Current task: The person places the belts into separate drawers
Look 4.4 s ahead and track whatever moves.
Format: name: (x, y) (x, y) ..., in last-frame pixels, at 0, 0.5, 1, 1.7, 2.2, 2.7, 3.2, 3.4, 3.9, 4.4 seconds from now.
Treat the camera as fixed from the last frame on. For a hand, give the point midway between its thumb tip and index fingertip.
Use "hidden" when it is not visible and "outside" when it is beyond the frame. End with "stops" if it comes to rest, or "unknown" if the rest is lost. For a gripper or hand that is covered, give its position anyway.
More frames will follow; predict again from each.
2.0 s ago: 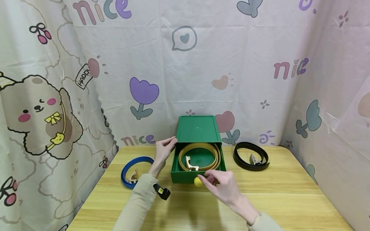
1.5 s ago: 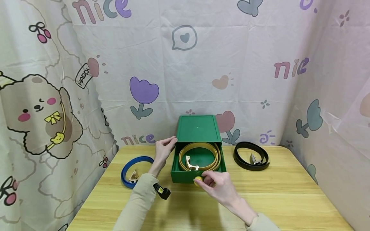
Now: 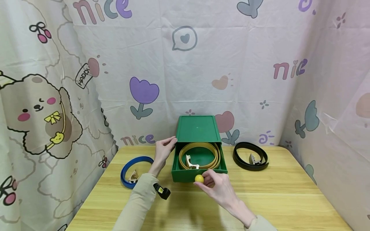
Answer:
green drawer with yellow knob: (199, 172) (200, 171) (200, 168) (200, 165) (199, 162) (199, 160) (199, 159) (199, 158) (199, 156) (199, 155)
right hand: (194, 184) (195, 183) (195, 180) (195, 176) (194, 173) (194, 170) (194, 167) (194, 166) (193, 164) (194, 162)

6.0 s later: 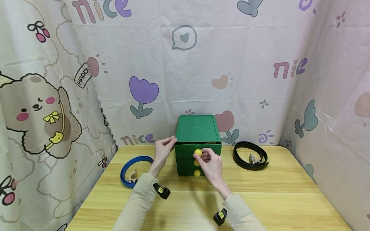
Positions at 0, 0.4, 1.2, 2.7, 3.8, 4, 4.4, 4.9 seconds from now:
right hand: (193, 155) (193, 154) (193, 153) (195, 164) (193, 166) (193, 166) (194, 168) (194, 170)

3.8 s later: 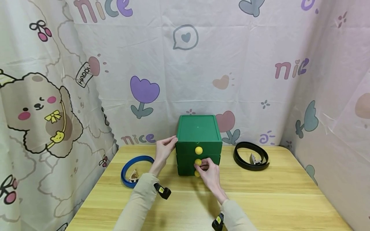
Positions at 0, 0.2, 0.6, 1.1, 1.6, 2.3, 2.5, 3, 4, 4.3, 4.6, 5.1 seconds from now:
green drawer with yellow knob: (198, 161) (198, 161) (198, 162) (199, 163) (199, 164) (199, 165) (199, 166) (199, 167) (199, 169) stops
right hand: (194, 166) (194, 166) (194, 168) (195, 170) (194, 171) (194, 174) (195, 176) (195, 178) (195, 182) (195, 183) (195, 184) (195, 187)

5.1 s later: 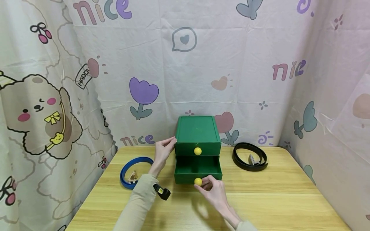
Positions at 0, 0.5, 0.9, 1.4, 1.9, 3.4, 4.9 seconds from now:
green drawer with yellow knob: (198, 172) (198, 173) (198, 173) (198, 174) (198, 175) (198, 178) (198, 180)
right hand: (194, 187) (194, 190) (194, 192) (194, 195) (195, 198) (195, 205) (216, 197)

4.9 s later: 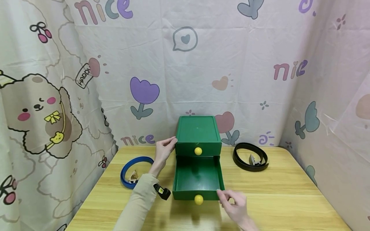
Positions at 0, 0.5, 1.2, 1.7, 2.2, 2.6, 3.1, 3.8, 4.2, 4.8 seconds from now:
right hand: (216, 198) (248, 175) (252, 167) (252, 169) (252, 170) (249, 172) (247, 173) (243, 172) stops

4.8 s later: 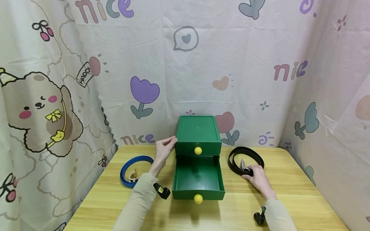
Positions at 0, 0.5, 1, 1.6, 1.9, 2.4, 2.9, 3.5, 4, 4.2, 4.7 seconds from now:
coiled black belt: (246, 161) (247, 162) (246, 162) (246, 160) (246, 159) (247, 159) (249, 156) (245, 158) (243, 163) (242, 165) (233, 170)
right hand: (243, 174) (244, 173) (245, 173) (246, 172) (247, 171) (250, 171) (252, 169) (252, 172) (251, 176) (251, 178) (243, 183)

